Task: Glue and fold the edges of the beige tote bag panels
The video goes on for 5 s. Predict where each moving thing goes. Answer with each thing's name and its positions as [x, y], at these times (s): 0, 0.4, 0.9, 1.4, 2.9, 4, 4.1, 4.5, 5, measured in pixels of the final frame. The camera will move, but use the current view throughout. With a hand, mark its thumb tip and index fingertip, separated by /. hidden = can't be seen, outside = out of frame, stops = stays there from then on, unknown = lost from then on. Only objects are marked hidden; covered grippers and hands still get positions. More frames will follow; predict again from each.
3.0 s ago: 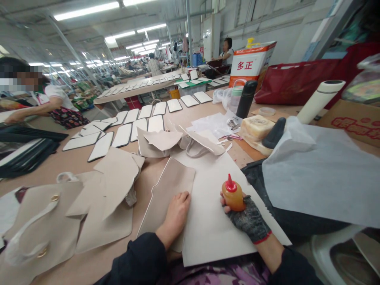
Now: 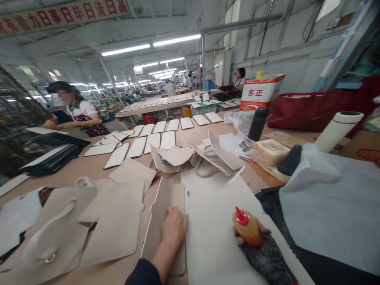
glue squeeze bottle with red nozzle: [248, 227] [241, 228] [244, 227] [245, 214] [230, 204] [236, 241] [238, 246] [239, 258] [246, 240]
beige bag panel: [166, 222] [166, 222] [164, 223] [181, 233] stops
left hand: [182, 215]/[178, 214] [181, 213]/[179, 211] [180, 214]/[180, 212] [196, 228]/[201, 219] [197, 224]/[202, 216] [198, 224]/[202, 216] [198, 224]/[201, 216] [198, 224]/[201, 216] [201, 229]/[205, 230]
right hand: [253, 220]/[244, 218] [248, 219]/[244, 217] [249, 219]/[244, 217] [257, 211]/[256, 200] [235, 203]/[236, 196] [243, 238]/[243, 227] [244, 243]/[244, 232] [244, 252]/[243, 239] unknown

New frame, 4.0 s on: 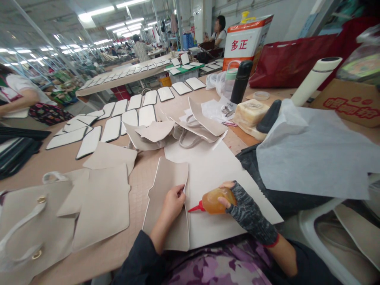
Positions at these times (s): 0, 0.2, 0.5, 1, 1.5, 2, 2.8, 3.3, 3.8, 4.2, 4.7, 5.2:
glue squeeze bottle with red nozzle: [216, 201] [218, 205] [219, 215] [225, 198] [231, 184] [230, 185] hidden hidden hidden [230, 187] stops
beige bag panel: [168, 203] [168, 203] [168, 203] [169, 202] [170, 204] [184, 202] [175, 134] stops
beige bag panel: [104, 205] [104, 205] [104, 205] [104, 205] [104, 205] [104, 205] [104, 205] [101, 212] [125, 193] [180, 201] [163, 198] [161, 195]
left hand: [182, 194]/[186, 185] [182, 194]/[186, 185] [183, 194]/[186, 185] [186, 197]/[189, 197] [166, 202]/[163, 189] [175, 208]/[184, 188] [139, 157]/[135, 144] [110, 220]/[114, 211] [76, 215]/[92, 195] [175, 241]/[182, 217] [147, 191]/[147, 183] [190, 213]/[191, 208]
right hand: [223, 197]/[223, 188] [223, 201]/[223, 192] [223, 209]/[223, 198] unknown

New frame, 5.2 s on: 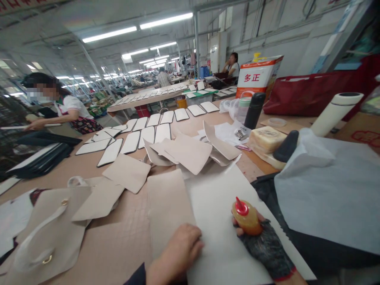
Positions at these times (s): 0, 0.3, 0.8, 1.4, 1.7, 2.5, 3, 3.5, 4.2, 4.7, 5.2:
glue squeeze bottle with red nozzle: [247, 218] [246, 219] [246, 218] [247, 218] [246, 219] [240, 217] [245, 215] [235, 205] [236, 202] [237, 217] [239, 239]
beige bag panel: [170, 214] [169, 217] [168, 217] [160, 229] [159, 230] [178, 234] stops
left hand: [201, 241]/[202, 235] [184, 206]/[178, 205] [186, 206]/[180, 205] [178, 229]/[179, 230] [176, 236]/[179, 231] [198, 234]/[202, 219] [195, 227]/[198, 215] [194, 223]/[196, 206] stops
right hand: [252, 211]/[241, 206] [252, 211]/[243, 208] [252, 212]/[243, 208] [252, 211]/[244, 208] [252, 212]/[244, 208] [251, 211]/[248, 204] [252, 213]/[255, 203] [240, 207]/[242, 197] [242, 203]/[242, 195] [243, 215]/[244, 207] [245, 233]/[247, 226]

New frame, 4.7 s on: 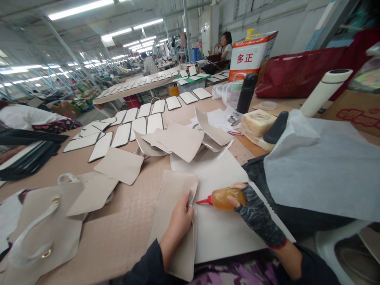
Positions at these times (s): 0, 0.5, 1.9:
glue squeeze bottle with red nozzle: [226, 199] [228, 217] [241, 199]
left hand: [189, 208]/[190, 192] [189, 208]/[190, 192] [167, 211]/[161, 197]
right hand: [232, 196]/[234, 189] [234, 212]/[236, 205] [250, 196]/[235, 193]

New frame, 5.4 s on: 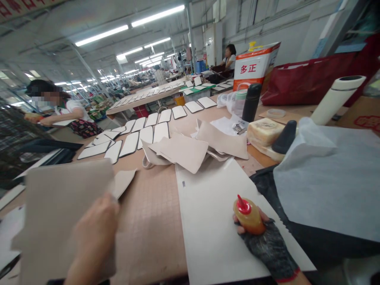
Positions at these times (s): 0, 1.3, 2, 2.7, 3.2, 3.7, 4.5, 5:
glue squeeze bottle with red nozzle: [248, 216] [199, 221] [246, 217] [259, 212] [255, 209] [244, 199] [246, 220] [246, 248]
beige bag panel: [68, 218] [157, 231] [190, 221] stops
left hand: [125, 207]/[127, 207] [159, 223]/[165, 224] [211, 226]/[207, 216] [206, 221]/[206, 217] [203, 218]/[207, 216] stops
right hand: [257, 211]/[245, 206] [205, 213]/[192, 215] [259, 213]/[253, 202] [269, 207]/[270, 201] [264, 205]/[266, 199] [250, 199]/[251, 190] [252, 216]/[254, 207] [253, 243]/[253, 232]

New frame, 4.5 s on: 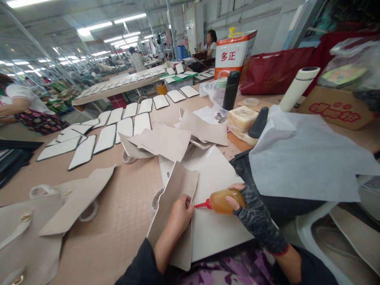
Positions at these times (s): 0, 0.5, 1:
glue squeeze bottle with red nozzle: [226, 202] [226, 226] [237, 215]
right hand: [231, 197]/[232, 189] [232, 221]/[231, 211] [246, 203]/[242, 198]

